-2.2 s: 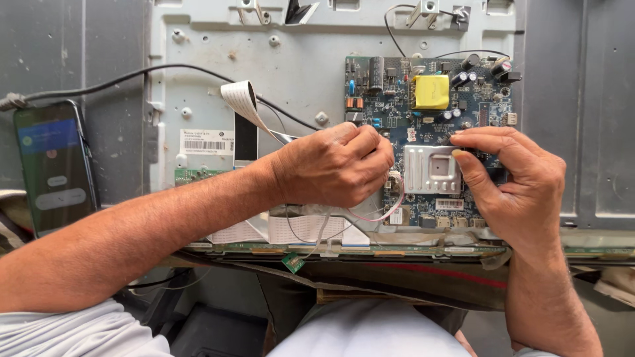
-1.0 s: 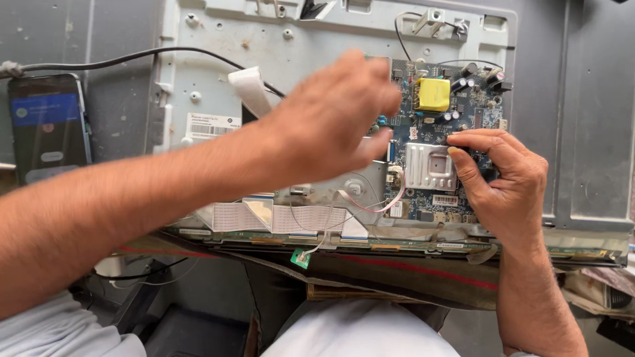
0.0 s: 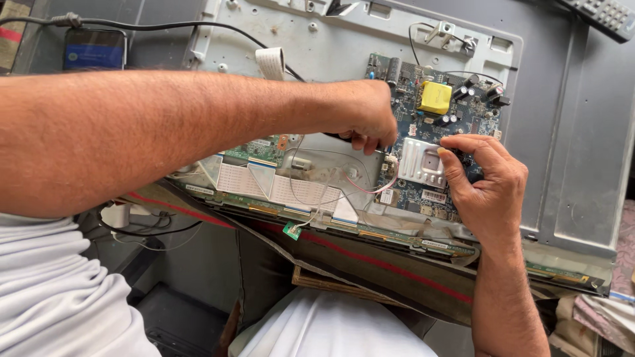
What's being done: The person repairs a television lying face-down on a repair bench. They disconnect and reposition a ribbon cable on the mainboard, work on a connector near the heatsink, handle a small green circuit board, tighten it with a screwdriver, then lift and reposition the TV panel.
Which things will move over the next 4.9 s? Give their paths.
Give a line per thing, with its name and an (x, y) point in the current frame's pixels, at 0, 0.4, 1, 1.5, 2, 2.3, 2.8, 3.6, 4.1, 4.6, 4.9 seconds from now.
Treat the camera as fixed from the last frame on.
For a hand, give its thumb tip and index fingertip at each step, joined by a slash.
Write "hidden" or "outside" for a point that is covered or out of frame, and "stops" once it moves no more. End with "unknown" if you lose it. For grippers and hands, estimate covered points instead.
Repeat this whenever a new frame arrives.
long white ribbon cable with black end: (271, 64) (277, 69) (281, 72) (271, 69) (262, 55) (264, 68) (269, 79) (273, 72) stops
left hand: (384, 144)/(371, 147) (389, 123)/(372, 108) (372, 133)/(373, 125) (385, 142)/(375, 133) (381, 140)/(377, 139) (386, 137)/(382, 133) (388, 136)/(382, 136) (384, 138)/(375, 142) (386, 135)/(375, 144) (387, 137)/(369, 145) (381, 131)/(365, 141)
right hand: (442, 150)/(447, 139) (443, 149)/(447, 138) (439, 151)/(443, 140) (441, 155)/(445, 146) (441, 158)/(447, 148) (441, 156)/(447, 146) (438, 156)/(444, 146) (430, 164)/(416, 143) (425, 169)/(399, 145) (433, 175)/(393, 145) (435, 176)/(392, 144)

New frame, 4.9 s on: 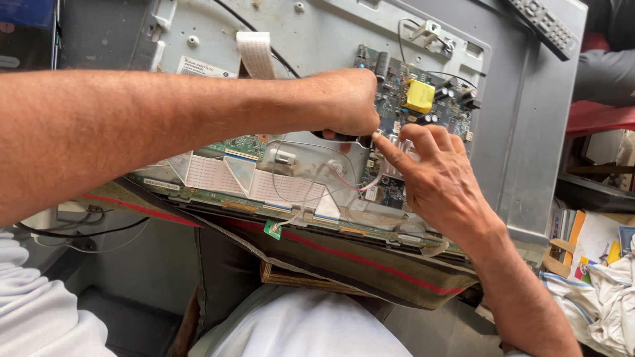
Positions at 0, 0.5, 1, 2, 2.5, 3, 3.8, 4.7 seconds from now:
long white ribbon cable with black end: (256, 56) (304, 65) stops
thin black cord with plug: hidden hidden hidden (83, 272) (83, 272) (88, 281) (53, 284) (68, 277)
left hand: (366, 125)/(349, 135) (375, 125)/(356, 116) (107, 253)/(114, 243) outside outside (29, 224)/(19, 226) outside/(18, 199) outside/(8, 208)
right hand: (415, 172)/(378, 139) (414, 168)/(386, 140) (416, 172)/(377, 145) (394, 256)/(383, 257) (302, 287)/(289, 280) (257, 291)/(243, 283) (44, 236)/outside (91, 207)/(23, 188)

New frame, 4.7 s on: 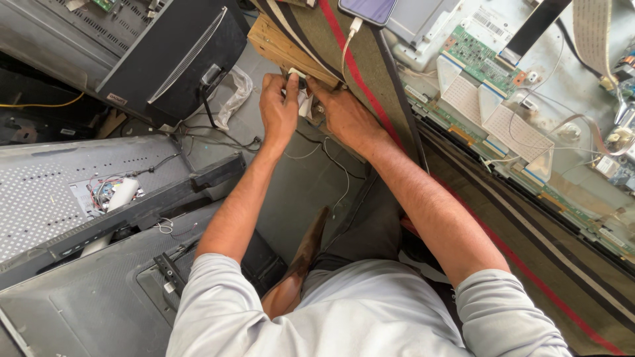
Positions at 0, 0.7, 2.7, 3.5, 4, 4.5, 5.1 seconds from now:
knotted black power cord with plug: hidden hidden outside (256, 127) (306, 108) (327, 151) (326, 147)
thin black cord with plug: (319, 142) (332, 164) (282, 237) stops
left hand: (295, 72)/(292, 89) (316, 159)/(311, 163) outside unknown
right hand: (333, 109)/(309, 78) (321, 105)/(311, 81) outside (300, 214)/(304, 213) (299, 225)/(295, 215) (286, 231)/(283, 217) (314, 186)/(323, 179)

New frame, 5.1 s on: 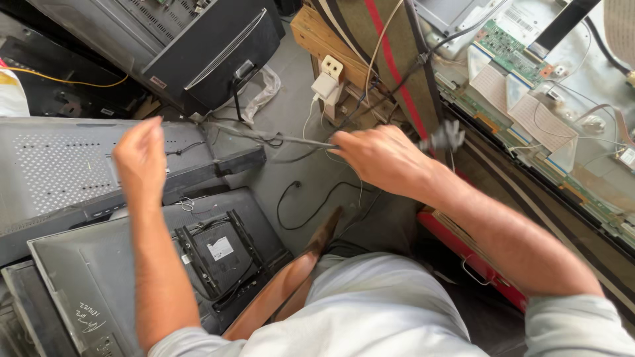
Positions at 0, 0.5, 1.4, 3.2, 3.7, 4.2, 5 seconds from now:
smartphone: hidden hidden hidden hidden (414, 132) (433, 236) hidden
knotted black power cord with plug: (362, 111) (379, 113) (389, 110) (470, 115) stops
olive cloth with red and black stripes: (516, 193) (516, 193) (516, 193) (516, 193) (554, 243) (552, 228) (571, 246)
left hand: (159, 125)/(162, 117) (339, 110)/(341, 108) (319, 65)/(316, 81) unknown
right hand: (343, 156)/(352, 151) (298, 168)/(300, 165) (343, 177)/(337, 165) (441, 227)/(440, 216) (484, 258)/(500, 247) (515, 234)/(523, 235) (498, 266)/(508, 265)

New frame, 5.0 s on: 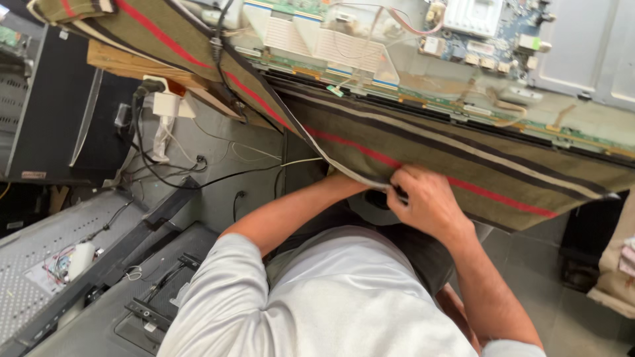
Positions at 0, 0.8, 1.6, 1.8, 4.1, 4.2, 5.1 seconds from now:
small green circuit board: (335, 91) (335, 91) (371, 96) (374, 96) (341, 86) (340, 85) (333, 84)
left hand: (405, 168)/(412, 141) (325, 88)/(327, 75) (356, 99)/(362, 105) (359, 100)/(366, 94) (338, 92)/(341, 77) (337, 92)/(342, 75) (328, 90)/(335, 67)
right hand: (391, 189)/(398, 185) (358, 111)/(361, 105) (377, 106)/(377, 84) (379, 107)/(381, 85) unknown

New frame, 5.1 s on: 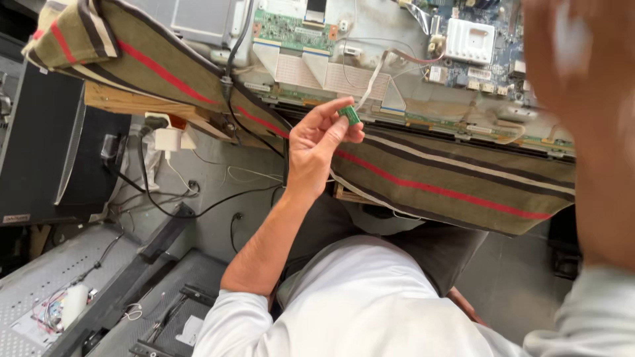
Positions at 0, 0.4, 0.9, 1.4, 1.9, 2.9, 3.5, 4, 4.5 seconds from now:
small green circuit board: (349, 116) (372, 122) (380, 133) (397, 141) (402, 144) (404, 142) (405, 142) (397, 155) (416, 158)
short flat white ribbon cable: hidden (444, 181) (425, 191) stops
olive cloth with red and black stripes: (412, 178) (412, 178) (412, 178) (412, 178) (412, 178) (412, 178) (412, 178) (461, 188) (447, 184)
left hand: (345, 122)/(351, 100) (359, 130)/(370, 104) (380, 134)/(385, 125) (389, 141)/(400, 132) (394, 146)/(407, 135) (397, 146)/(408, 135) (394, 141)/(407, 128) (391, 153)/(401, 143) (409, 156)/(420, 147)

